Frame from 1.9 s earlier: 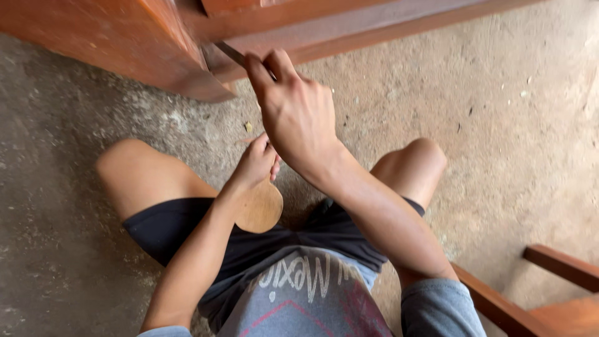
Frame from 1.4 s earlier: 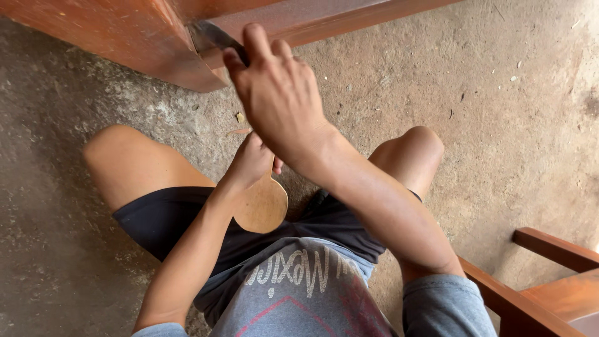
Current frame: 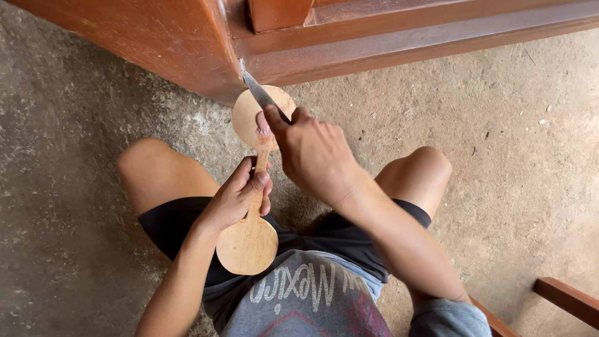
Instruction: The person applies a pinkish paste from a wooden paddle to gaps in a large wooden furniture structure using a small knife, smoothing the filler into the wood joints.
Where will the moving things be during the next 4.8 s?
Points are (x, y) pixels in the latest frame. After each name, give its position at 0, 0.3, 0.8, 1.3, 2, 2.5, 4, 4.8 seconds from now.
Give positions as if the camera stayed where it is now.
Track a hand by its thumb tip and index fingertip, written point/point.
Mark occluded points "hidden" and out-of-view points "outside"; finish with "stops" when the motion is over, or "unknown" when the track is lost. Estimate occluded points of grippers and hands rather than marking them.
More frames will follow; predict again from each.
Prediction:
double-ended wooden paddle: (258, 180) (258, 180) (259, 181) (262, 179) (261, 182) (263, 183) (260, 185) (250, 189)
small knife with dark handle: (276, 112) (280, 109) (273, 74) (275, 121) (263, 92) (270, 82) (309, 69) (299, 66)
left hand: (264, 171)/(270, 171) (265, 171)/(270, 171) (266, 172)/(270, 171) (269, 171)/(273, 171) (269, 172)/(273, 172) (271, 174)/(274, 174) (268, 178)/(268, 181) (255, 182)/(259, 181)
right hand: (293, 131)/(266, 100) (292, 141)/(277, 103) (273, 74)/(257, 63) (286, 145)/(270, 111) (266, 103)/(259, 89) (269, 80)/(261, 78) (312, 68)/(306, 56) (300, 61)/(292, 49)

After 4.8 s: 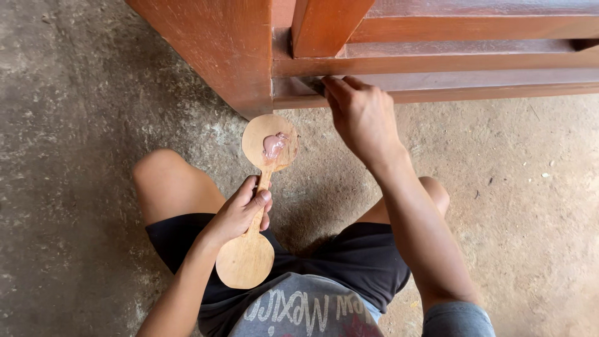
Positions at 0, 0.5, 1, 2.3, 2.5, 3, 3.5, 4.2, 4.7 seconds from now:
double-ended wooden paddle: (261, 198) (253, 198) (249, 202) stops
small knife with dark handle: (329, 92) (322, 116) (308, 111) (303, 109) (308, 113) (301, 111) (307, 112) (305, 114) (310, 112)
left hand: (268, 192)/(271, 192) (260, 194)/(263, 191) (257, 195)/(260, 194) (251, 195)/(254, 196) stops
right hand: (332, 88)/(326, 76) (328, 121)/(325, 112) (310, 120)/(303, 106) (302, 112)/(289, 103) (306, 118)/(298, 106) (301, 114)/(288, 103) (307, 115)/(296, 106) (311, 117)/(292, 107) (309, 119)/(297, 102)

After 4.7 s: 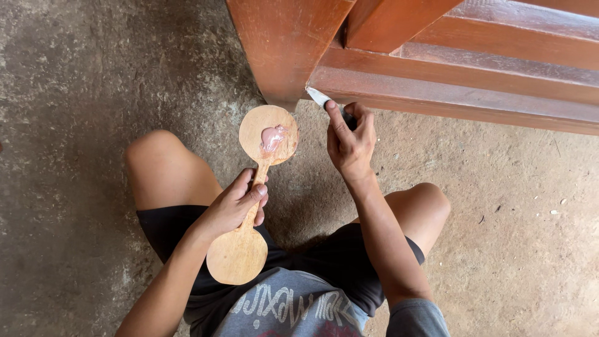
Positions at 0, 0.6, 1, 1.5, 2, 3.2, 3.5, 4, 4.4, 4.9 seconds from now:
small knife with dark handle: (340, 111) (340, 117) (336, 114) (344, 114) (350, 114) (351, 114) (355, 114) stops
right hand: (337, 118)/(330, 100) (339, 125)/(332, 108) (339, 125)/(329, 103) (345, 122)/(332, 101) (346, 116)/(337, 102) (346, 119)/(335, 102) (354, 118)/(341, 102) stops

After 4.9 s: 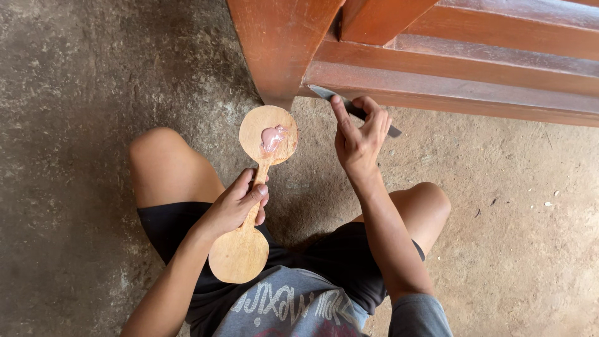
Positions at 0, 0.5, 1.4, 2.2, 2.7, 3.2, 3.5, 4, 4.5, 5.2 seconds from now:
small knife with dark handle: (354, 110) (349, 109) (347, 114) (343, 109) (340, 105) (346, 123) (350, 118) (340, 134) (352, 131) (342, 120)
right hand: (349, 111)/(335, 96) (346, 110)/(332, 95) (348, 114)/(329, 100) (340, 114)/(328, 97) (337, 112)/(327, 93) (345, 124)/(341, 108) (348, 125)/(347, 106) (337, 146)/(337, 121) (348, 127)/(354, 114) (334, 120)/(332, 100)

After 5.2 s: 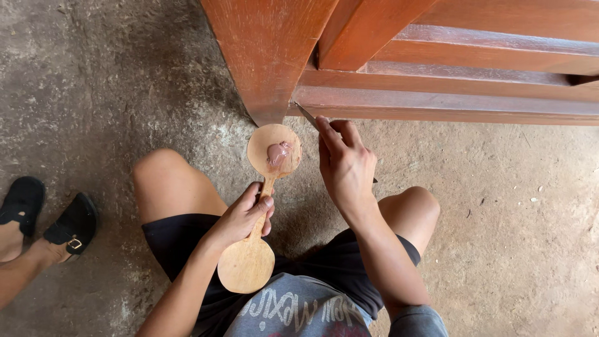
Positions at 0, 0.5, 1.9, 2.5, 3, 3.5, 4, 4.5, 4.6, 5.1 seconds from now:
double-ended wooden paddle: (263, 204) (262, 203) (257, 209) (258, 224) (252, 228) (221, 218) (217, 216) (186, 207) (157, 190) outside
small knife with dark handle: (330, 137) (318, 135) (334, 151) (339, 166) (323, 169) (312, 160) (330, 170) (333, 172) (336, 172) (317, 174)
left hand: (270, 199)/(272, 201) (269, 200)/(270, 202) (264, 203)/(265, 203) (260, 212)/(269, 210) (250, 219)/(257, 215) (216, 220)/(223, 218) (209, 220)/(215, 216) (181, 229)/(183, 210) (162, 235)/(167, 210) (210, 205)/(218, 199)
right hand: (323, 137)/(320, 119) (325, 144)/(309, 125) (324, 139)/(317, 134) (337, 168)/(333, 155) (321, 172)/(316, 161) (311, 155)/(308, 145) (332, 172)/(326, 157) (333, 177)/(327, 163) (336, 176)/(330, 161) (322, 179)/(316, 165)

